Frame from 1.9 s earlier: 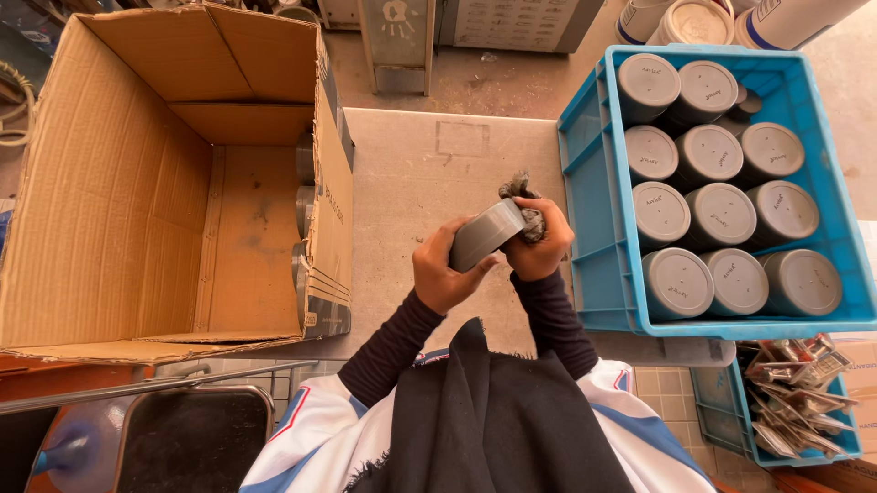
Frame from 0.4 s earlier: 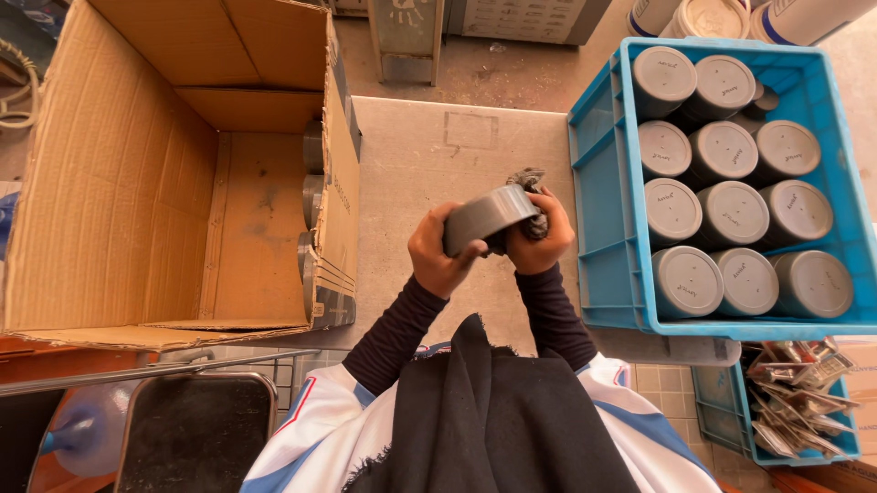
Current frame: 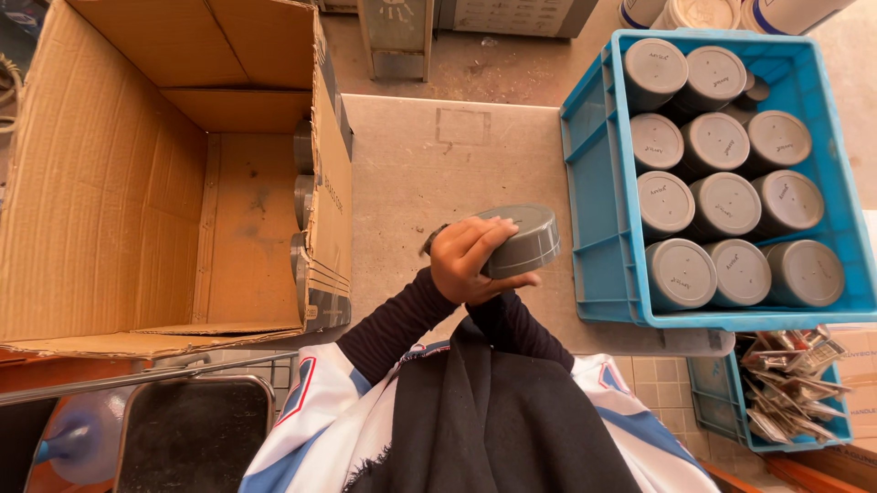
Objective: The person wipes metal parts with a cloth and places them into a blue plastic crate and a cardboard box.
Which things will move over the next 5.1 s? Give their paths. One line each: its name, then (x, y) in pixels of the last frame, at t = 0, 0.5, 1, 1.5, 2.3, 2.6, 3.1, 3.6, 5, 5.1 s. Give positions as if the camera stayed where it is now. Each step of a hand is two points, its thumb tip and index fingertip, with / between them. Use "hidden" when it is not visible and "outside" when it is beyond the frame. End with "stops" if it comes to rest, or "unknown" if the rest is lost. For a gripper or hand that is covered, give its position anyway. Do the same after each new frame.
grey round end cap: (518, 240) (493, 220) (486, 228) (474, 231) (487, 219) (466, 212) (414, 209) (454, 234) (487, 267) (480, 264)
grey checked cloth: (434, 241) (548, 205) (510, 211) (511, 217) (412, 246) (511, 210) (500, 256) (457, 224) (506, 218) (500, 223)
left hand: (542, 285)/(516, 239) (514, 246)/(489, 208) (508, 244)/(481, 218) (493, 236)/(467, 213) (502, 245)/(472, 211) (480, 231)/(450, 198) (377, 191)/(392, 200) (425, 218)/(433, 219) (472, 225)/(475, 224) (464, 233)/(464, 227)
right hand: (487, 218)/(497, 208) (498, 229)/(524, 198) (496, 230)/(503, 215) (490, 230)/(505, 220) (498, 220)/(499, 215) (490, 208)/(499, 207) (489, 239)/(485, 229) (451, 268)/(445, 219) (467, 257)/(481, 262) (475, 247)/(483, 253)

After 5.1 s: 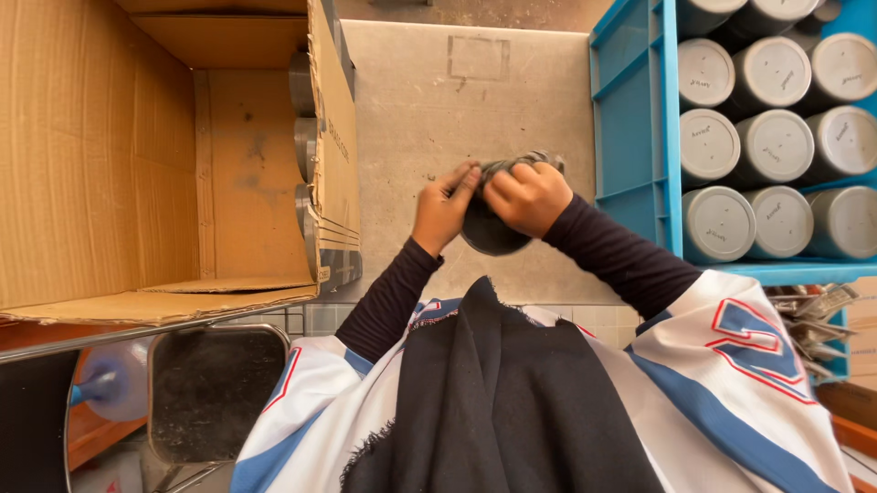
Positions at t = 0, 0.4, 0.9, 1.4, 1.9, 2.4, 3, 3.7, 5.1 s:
grey round end cap: (497, 212) (488, 190) (495, 197) (480, 199) (467, 192) (474, 209) (463, 186) (453, 214) (445, 199)
grey checked cloth: (521, 166) (475, 235) (515, 244) (485, 194) (474, 201) (465, 162) (438, 177) (443, 191) (470, 204)
left hand: (480, 178)/(479, 170) (468, 156)/(462, 154) (447, 167)/(479, 172) (446, 177)/(471, 179) (424, 171)/(443, 167) (447, 186)/(467, 190) (436, 173)/(456, 171) (427, 177)/(449, 176) (412, 184)/(441, 182)
right hand: (492, 194)/(500, 200) (485, 245)/(491, 235) (553, 176)/(525, 171) (475, 205)/(480, 172) (485, 217)/(476, 209) (454, 160)/(455, 156) (436, 218)/(423, 207) (420, 212)/(438, 215) (485, 221)/(486, 202)

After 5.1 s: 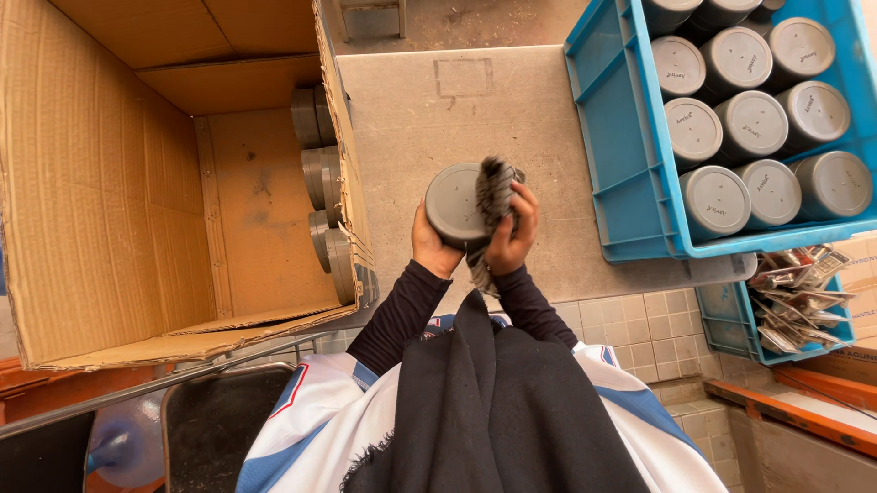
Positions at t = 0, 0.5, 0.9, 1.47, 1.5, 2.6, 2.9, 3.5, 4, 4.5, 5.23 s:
grey round end cap: (463, 204) (485, 217) (500, 213) (526, 207) (526, 209) (487, 216) (495, 213) (500, 208) (513, 224) (510, 213) (689, 142)
grey checked cloth: (493, 203) (509, 188) (524, 239) (526, 228) (526, 228) (514, 223) (515, 218) (506, 224) (529, 201) (531, 218) (531, 218)
left hand: (430, 193)/(456, 189) (449, 193)/(471, 194) (469, 201)/(481, 200) (482, 202)/(483, 193) (481, 202)/(482, 194) (450, 198)/(454, 193) (454, 196)/(460, 189) (464, 196)/(468, 188) (477, 204)/(483, 200) (471, 208)/(477, 202) (675, 209)/(640, 114)
right hand: (511, 217)/(508, 199) (507, 175)/(500, 178) (530, 218)/(512, 187) (525, 254)/(523, 196) (524, 255)/(523, 198) (507, 229)/(501, 211) (511, 226)/(505, 215) (507, 249)/(493, 241) (545, 167)/(535, 170) (502, 249)/(523, 171) (657, 205)/(743, 121)

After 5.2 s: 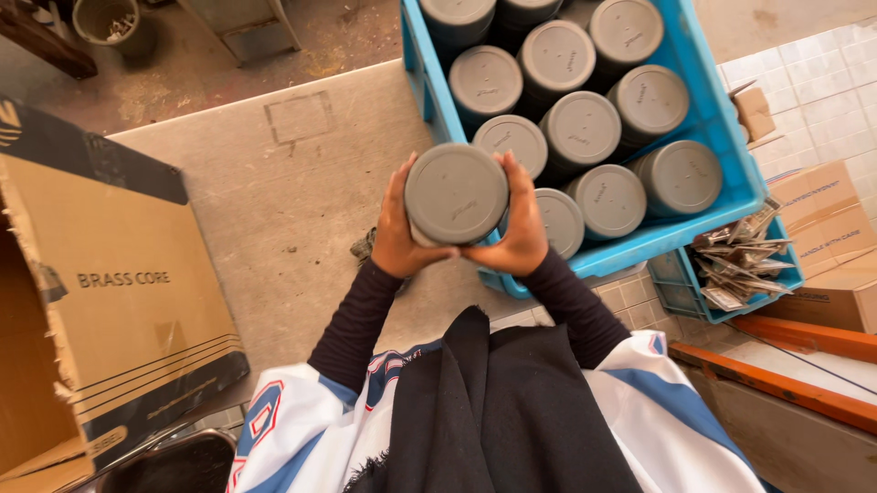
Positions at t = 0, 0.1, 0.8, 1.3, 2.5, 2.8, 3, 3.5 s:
grey round end cap: (456, 193) (477, 171) (486, 63) (482, 71) (492, 67) stops
left hand: (465, 264)/(404, 169) (484, 241)/(426, 146) (499, 112)/(454, 38) (500, 123)/(448, 45) (391, 149)/(314, 64) (98, 264)/outside outside (83, 309)/(72, 278)
right hand: (454, 257)/(511, 159) (476, 233)/(534, 137) (478, 114)/(522, 6) (472, 125)/(515, 22) (376, 151)/(404, 47) (88, 259)/(29, 140) outside (106, 290)/(106, 278)

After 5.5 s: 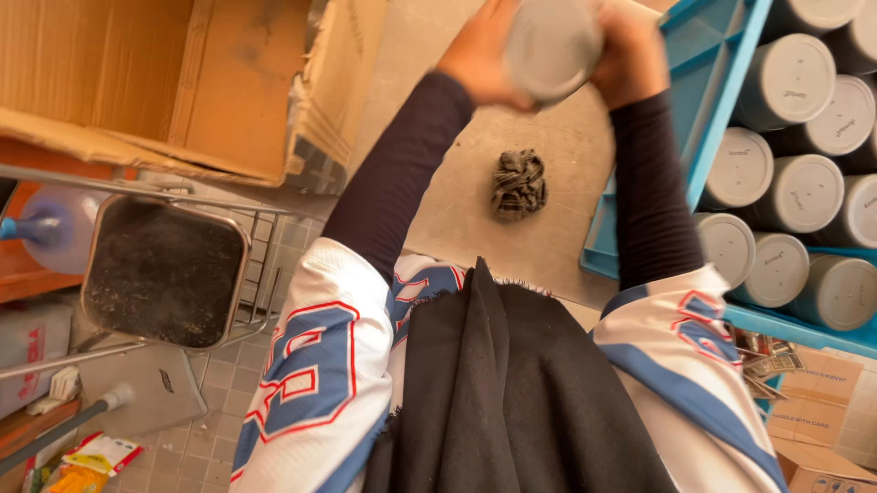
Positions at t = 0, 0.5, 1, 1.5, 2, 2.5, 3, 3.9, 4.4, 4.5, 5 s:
grey checked cloth: (518, 185) (521, 187) (471, 136) (465, 185) (454, 173) (452, 149) (460, 147) (442, 167) (456, 170) (472, 155) (494, 177)
grey round end cap: (554, 45) (472, 164) (464, 165) (471, 167) (472, 166) (465, 169) (469, 170) (477, 178) (474, 170) (468, 169) (473, 160)
left hand: (542, 115)/(541, 24) (477, 206)/(460, 129) (479, 205)/(457, 131) (465, 200)/(455, 130) (469, 204)/(451, 127) (473, 205)/(445, 127) (478, 208)/(450, 137) (461, 195)/(452, 141) (472, 210)/(451, 132) (476, 213)/(452, 132) (472, 191)/(459, 138)

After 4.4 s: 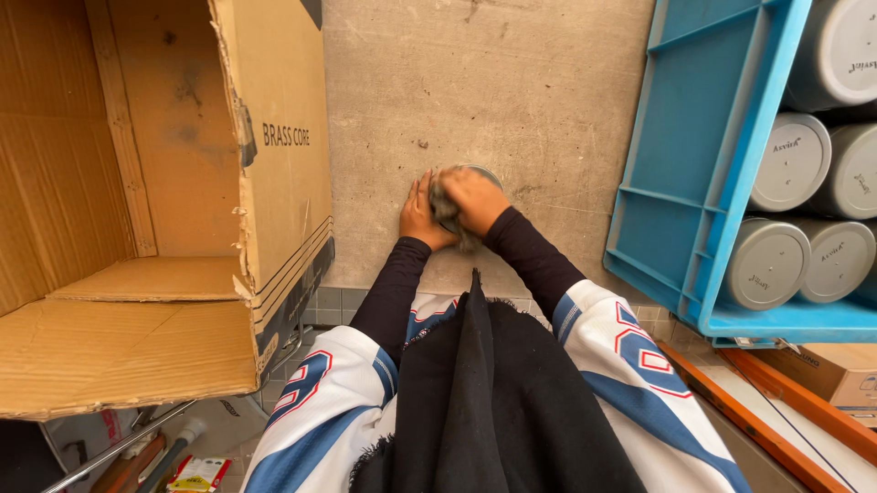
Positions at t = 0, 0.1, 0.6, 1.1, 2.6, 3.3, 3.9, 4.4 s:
grey checked cloth: (448, 205) (463, 177) (493, 209) (512, 194) (500, 221) (493, 255) (543, 216) (515, 220)
grey round end cap: (469, 199) (461, 200) (465, 186) (468, 210) (472, 230) (472, 241) (477, 209) (460, 222)
left hand: (475, 242)/(433, 162) (480, 246)/(434, 162) (471, 223)/(444, 163) (484, 229)/(459, 175) (504, 260)/(467, 206) (481, 245)/(477, 207) (448, 239)/(438, 217) (452, 222)/(433, 202)
right hand: (457, 196)/(432, 178) (473, 174)/(458, 146) (477, 220)/(525, 181) (493, 193)/(504, 188) (473, 255)/(514, 198) (489, 271)/(475, 259) (528, 210)/(534, 200) (508, 211)/(512, 206)

